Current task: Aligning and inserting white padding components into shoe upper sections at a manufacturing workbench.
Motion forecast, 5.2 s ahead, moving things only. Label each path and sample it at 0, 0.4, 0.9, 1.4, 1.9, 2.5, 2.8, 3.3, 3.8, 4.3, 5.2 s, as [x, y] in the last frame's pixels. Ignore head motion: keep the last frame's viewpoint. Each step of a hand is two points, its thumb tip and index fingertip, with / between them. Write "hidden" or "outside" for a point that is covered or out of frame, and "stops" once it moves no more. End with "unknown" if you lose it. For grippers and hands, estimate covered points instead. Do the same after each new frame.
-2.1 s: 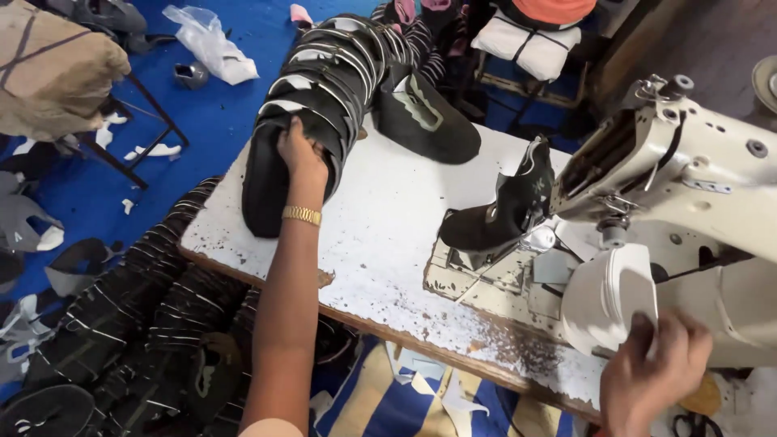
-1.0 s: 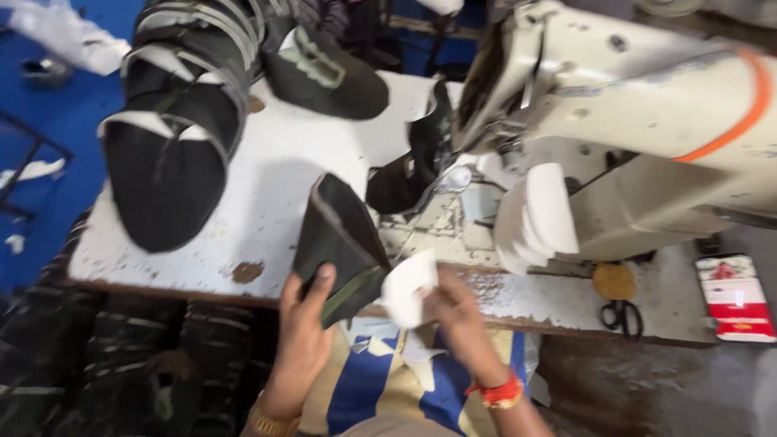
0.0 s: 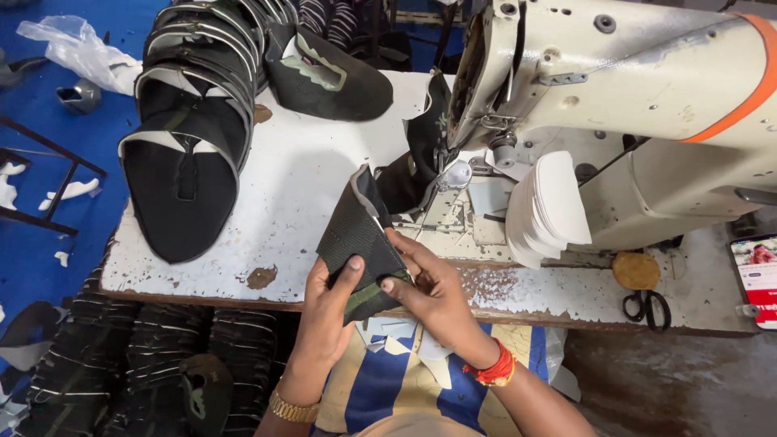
black shoe upper: [358, 252] [375, 252] [415, 216] [399, 189] [402, 194] [399, 198] [395, 205] [399, 184] [398, 171] [406, 145] [406, 145]
black shoe upper: [182, 194] [182, 194] [182, 194] [182, 194] [182, 194] [182, 194] [182, 194] [182, 194] [182, 194] [154, 207] [308, 246]
white padding piece: hidden hidden hidden hidden hidden hidden hidden hidden [530, 174] [530, 181] [340, 306]
left hand: [355, 261]/[364, 245] [374, 230]/[384, 221] [423, 190]/[421, 166] [416, 161]/[417, 153] [418, 167]/[422, 163] [406, 210]/[371, 154] [406, 227]/[394, 179] [408, 160]/[386, 126] [444, 114]/[414, 39] [145, 142]/[137, 166] [298, 319]/[280, 304]
right hand: [388, 283]/[387, 235] [403, 281]/[405, 230] [439, 239]/[446, 198] [465, 189]/[493, 159] [481, 157]/[493, 121] [429, 258]/[435, 247] [412, 270]/[420, 253] [422, 206]/[430, 190] [531, 194]/[547, 178] [538, 202]/[558, 185] [350, 311]/[356, 308]

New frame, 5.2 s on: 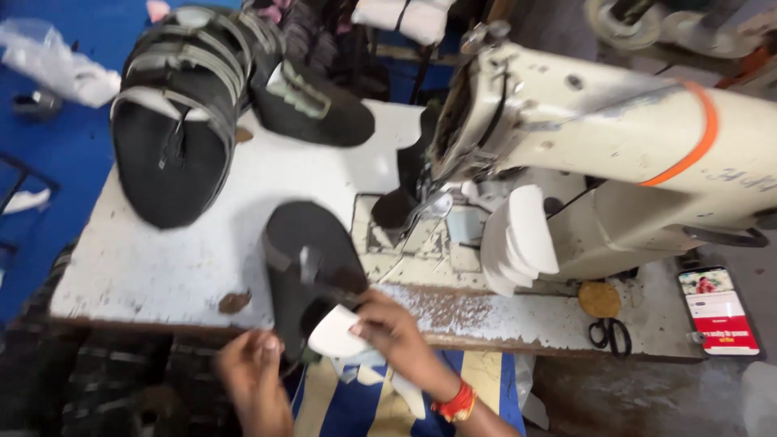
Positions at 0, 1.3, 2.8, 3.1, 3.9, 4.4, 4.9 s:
black shoe upper: [312, 269] [371, 278] [401, 206] [400, 200] [391, 226] [398, 197] [410, 186]
left hand: [291, 345]/[273, 328] [365, 252]/[375, 244] [417, 178]/[419, 171] [403, 198]/[387, 171] [401, 240]/[396, 196] [419, 170]/[406, 112] [375, 125]/[356, 91]
right hand: [348, 338]/[354, 335] [392, 316]/[400, 259] [480, 177]/[486, 153] [504, 184]/[502, 171] [409, 280]/[411, 265] [446, 233]/[448, 220] [525, 225]/[533, 220]

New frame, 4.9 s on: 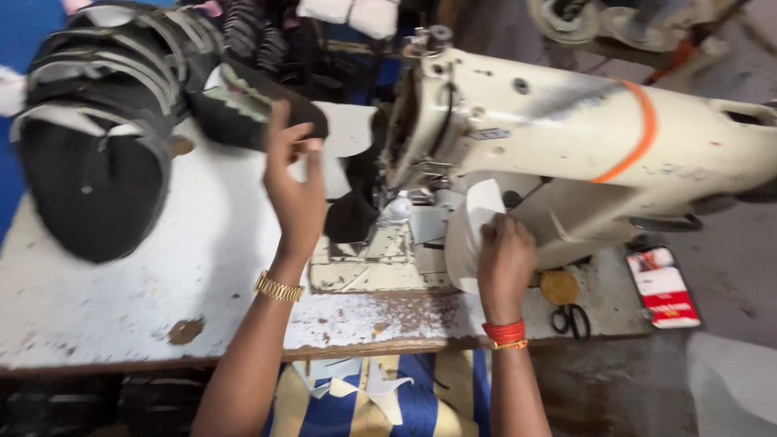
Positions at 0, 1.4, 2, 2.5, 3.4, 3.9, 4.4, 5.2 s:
black shoe upper: [95, 188] [295, 303] [265, 331] [292, 337] [330, 304] [357, 258] [344, 246] [340, 236]
white padding piece: [484, 206] [292, 406] [331, 388] [318, 296] hidden hidden hidden hidden
left hand: [321, 145]/[295, 110] [263, 355]/[274, 351] [258, 354]/[275, 326] [279, 341]/[287, 318] [336, 277]/[342, 264] [364, 229]/[364, 204] [364, 213]/[363, 203] [345, 258]/[312, 219]
right hand: [488, 233]/[496, 228] [339, 385]/[324, 382] [348, 371]/[351, 374] [336, 314]/[329, 276] [359, 336]/[364, 279] [370, 287]/[384, 240] [414, 240]/[430, 213] [379, 287]/[381, 269]

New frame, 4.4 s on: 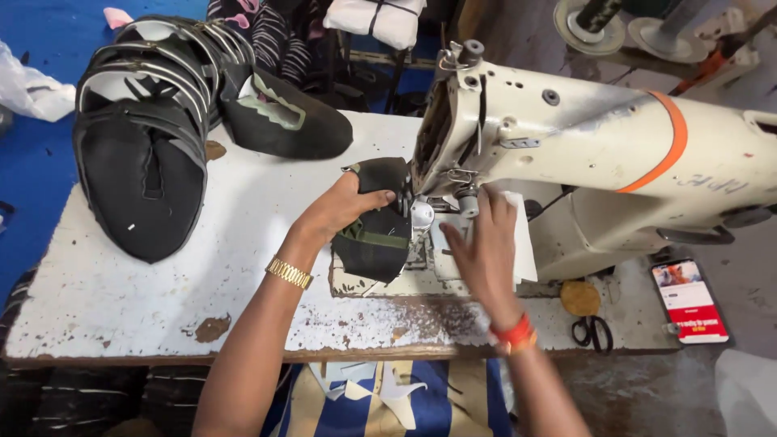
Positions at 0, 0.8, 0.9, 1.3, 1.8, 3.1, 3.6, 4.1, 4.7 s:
black shoe upper: [374, 225] [370, 214] [373, 221] [368, 226] [367, 199] [395, 188] stops
black shoe upper: [143, 188] [143, 188] [143, 188] [143, 188] [143, 188] [143, 188] [143, 188] [143, 188] [67, 287]
nested stack of black shoe uppers: [158, 73] [158, 73] [158, 73] [158, 73] [158, 73] [158, 73] [162, 93] [131, 144] [142, 147]
left hand: [395, 193]/[393, 185] [376, 234]/[345, 196] [369, 234]/[336, 195] [375, 259]/[370, 211] [382, 197]/[361, 154] [286, 29]/outside [242, 40]/[223, 33] [225, 86]/[202, 68] [27, 214]/[45, 209]
right hand: [443, 222]/[461, 196] [404, 268]/[407, 251] [398, 275]/[402, 259] [384, 297]/[389, 280] [395, 238]/[398, 226] unknown

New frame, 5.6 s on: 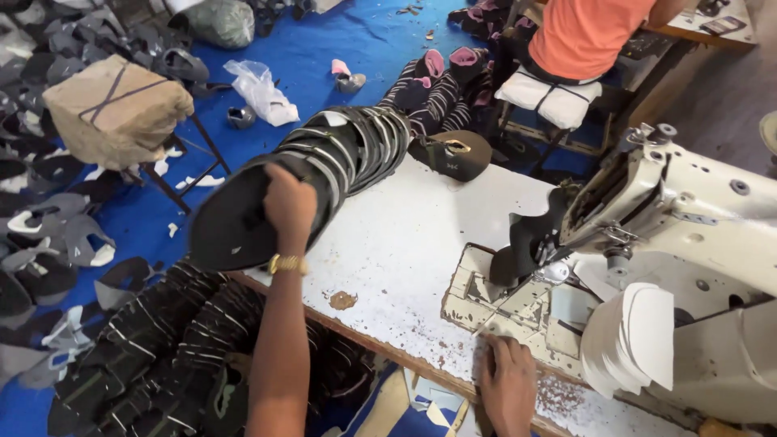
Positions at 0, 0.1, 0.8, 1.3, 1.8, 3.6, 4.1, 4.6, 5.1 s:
black shoe upper: [243, 221] [228, 236] [404, 259] [426, 302] [433, 293] hidden hidden [425, 299] [448, 305]
white padding piece: hidden hidden hidden hidden hidden outside outside [580, 358] [490, 286]
left hand: [295, 180]/[277, 173] [283, 183]/[263, 174] [381, 321]/[389, 321] [394, 313]/[408, 305] [420, 300]/[423, 298] unknown
right hand: [486, 352]/[490, 336] [486, 354]/[489, 336] [434, 361]/[443, 316] [463, 348]/[455, 351] [590, 347]/[588, 336] outside outside [590, 379]/[616, 356] [499, 322]/[497, 285]

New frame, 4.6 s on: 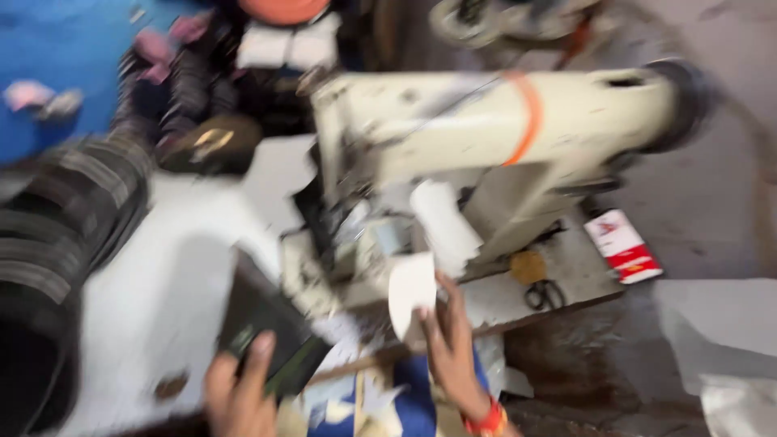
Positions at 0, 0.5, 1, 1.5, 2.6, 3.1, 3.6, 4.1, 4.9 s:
black shoe upper: [267, 328] [286, 323] [297, 321] [331, 277] [320, 241] [312, 232] [317, 246] [314, 234] [325, 203]
white padding piece: [410, 295] [294, 295] hidden hidden hidden hidden hidden hidden hidden
left hand: [275, 383]/[274, 379] [259, 328]/[269, 311] [265, 314]/[278, 299] [327, 257]/[325, 240] [318, 221]/[303, 212] [320, 257]/[282, 220] [330, 277]/[314, 236] [316, 227]/[296, 193] [248, 219]/[199, 196]
right hand: [423, 309]/[434, 274] [319, 323]/[301, 287] [310, 355]/[307, 290] [355, 308]/[353, 258] [384, 159]/[394, 136] [349, 277]/[355, 252] [344, 311]/[347, 295] [328, 269]/[331, 247] [442, 230]/[449, 212]

